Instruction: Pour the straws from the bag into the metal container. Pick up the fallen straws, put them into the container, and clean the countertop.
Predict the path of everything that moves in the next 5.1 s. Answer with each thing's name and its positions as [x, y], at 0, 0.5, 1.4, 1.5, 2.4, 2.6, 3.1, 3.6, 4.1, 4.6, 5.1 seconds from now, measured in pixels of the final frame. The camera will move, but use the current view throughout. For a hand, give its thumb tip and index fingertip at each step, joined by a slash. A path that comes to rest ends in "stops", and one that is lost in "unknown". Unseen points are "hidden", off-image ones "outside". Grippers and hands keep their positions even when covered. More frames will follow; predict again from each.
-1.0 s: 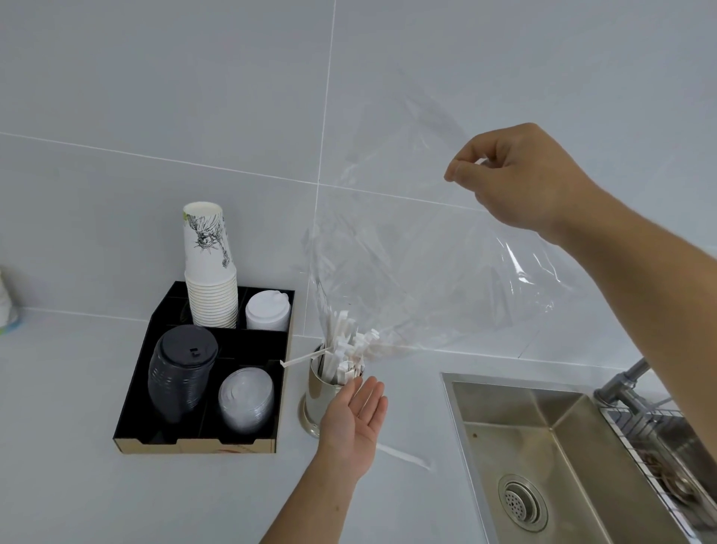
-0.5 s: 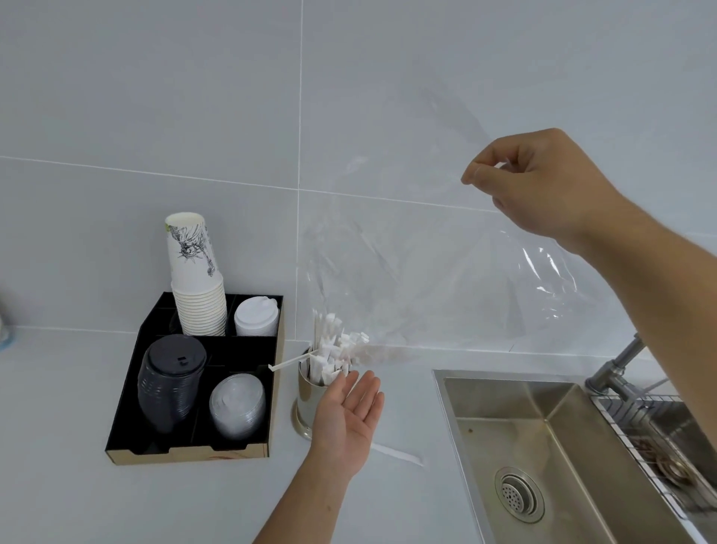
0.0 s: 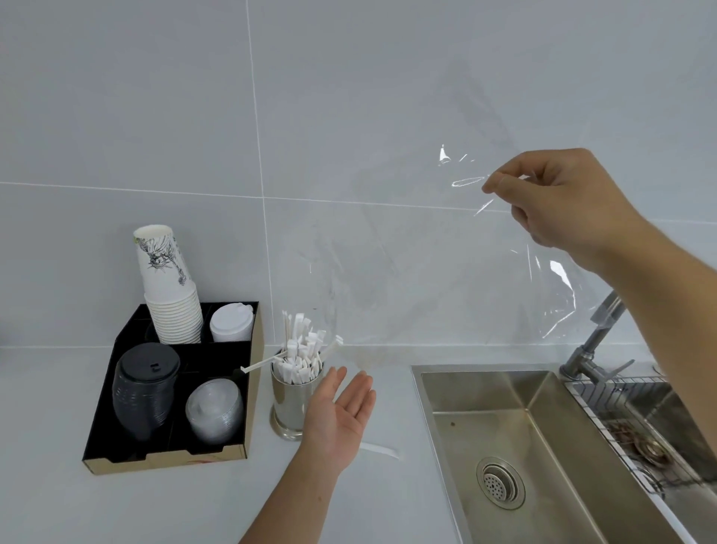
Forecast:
clear plastic bag: [431, 247] [509, 305] [414, 503] [388, 520] outside outside outside outside outside stops
white paper-wrapped straw: [376, 449] [376, 449] [376, 449] [376, 449] [376, 449] [376, 449] [376, 449] [376, 449] [376, 449] [376, 449] [365, 458]
left hand: [342, 368]/[353, 370] [372, 412]/[359, 397] outside outside outside outside outside/[226, 498] outside/[224, 497] [234, 525]/[245, 486] [320, 458]/[327, 443] [336, 444]/[335, 447]
right hand: [497, 179]/[487, 192] [582, 277]/[571, 285] [497, 462]/[505, 493] [473, 471]/[478, 500] outside outside outside outside outside [398, 461]/[396, 453] [395, 450]/[393, 456]

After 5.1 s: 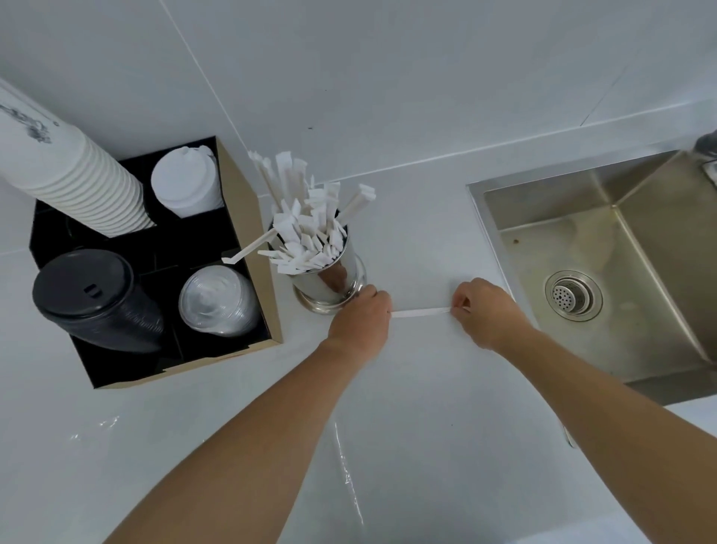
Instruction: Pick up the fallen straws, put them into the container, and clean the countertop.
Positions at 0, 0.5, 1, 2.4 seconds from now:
white paper-wrapped straw: [421, 313] [412, 323] [323, 289] [254, 237]
left hand: [384, 310]/[383, 312] [368, 337]/[370, 342] [285, 328]/[292, 324] [234, 278]/[245, 282]
right hand: [460, 304]/[458, 310] [447, 308]/[446, 304] [356, 253]/[362, 245] [275, 227]/[263, 213]

